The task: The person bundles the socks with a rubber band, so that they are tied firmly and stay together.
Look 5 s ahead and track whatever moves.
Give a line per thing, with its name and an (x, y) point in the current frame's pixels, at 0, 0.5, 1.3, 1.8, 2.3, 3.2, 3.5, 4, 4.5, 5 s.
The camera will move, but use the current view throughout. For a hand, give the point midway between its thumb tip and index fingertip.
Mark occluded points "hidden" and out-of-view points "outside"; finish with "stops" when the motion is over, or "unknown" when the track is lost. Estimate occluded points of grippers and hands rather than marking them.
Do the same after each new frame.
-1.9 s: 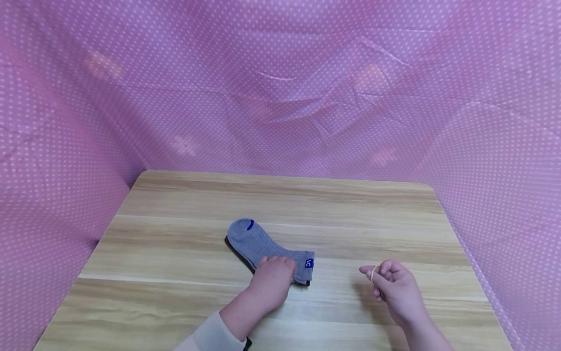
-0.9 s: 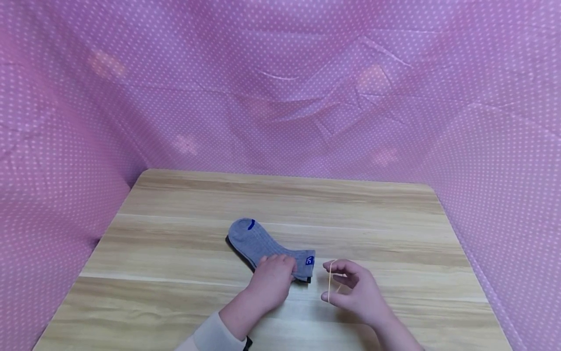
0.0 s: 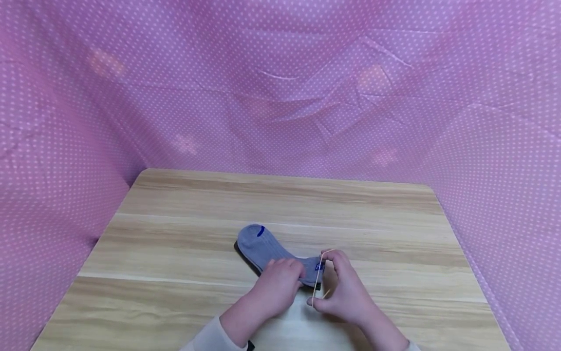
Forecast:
stack of gray and dark socks: (276, 257) (280, 259) (283, 262) (285, 263) (286, 264) (286, 261) (287, 260) (290, 260) (293, 264) (299, 269)
yellow rubber band: (317, 279) (311, 276) (312, 277) (311, 277) (315, 274) (313, 272) (314, 265) (317, 265) (320, 265) (326, 266)
left hand: (299, 280) (301, 282) (304, 284) (306, 284) (310, 283) (307, 278) (304, 273) (301, 268) (306, 274) (311, 279)
right hand: (310, 280) (305, 281) (307, 285) (307, 287) (309, 283) (306, 280) (312, 276) (327, 271) (323, 262) (327, 259)

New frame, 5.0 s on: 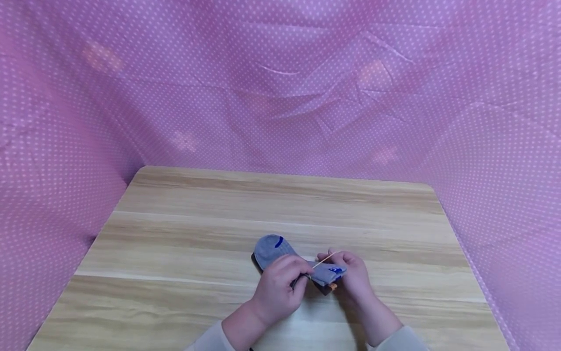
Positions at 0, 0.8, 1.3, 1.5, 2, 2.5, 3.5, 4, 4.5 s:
yellow rubber band: (322, 261) (332, 257) (322, 255) (324, 253) (321, 261) (322, 262) (324, 264) (322, 268) (316, 285)
left hand: (305, 273) (291, 255) (303, 261) (308, 263) (307, 273) (290, 260) (295, 256) (305, 269) (307, 287)
right hand: (323, 254) (333, 243) (322, 239) (317, 241) (311, 248) (317, 251) (313, 258) (308, 269) (306, 292)

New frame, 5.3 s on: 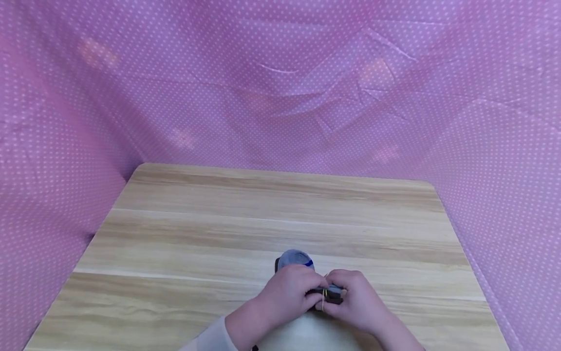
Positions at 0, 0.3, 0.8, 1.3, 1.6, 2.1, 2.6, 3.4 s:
yellow rubber band: (324, 293) (324, 289) (324, 287) (323, 283) (325, 278) (326, 283) (340, 294) (340, 294)
left hand: (320, 291) (320, 288) (318, 280) (322, 278) (324, 280) (322, 290) (316, 304) (319, 316)
right hand: (312, 299) (312, 293) (314, 291) (319, 284) (320, 283) (323, 281) (339, 284) (334, 285)

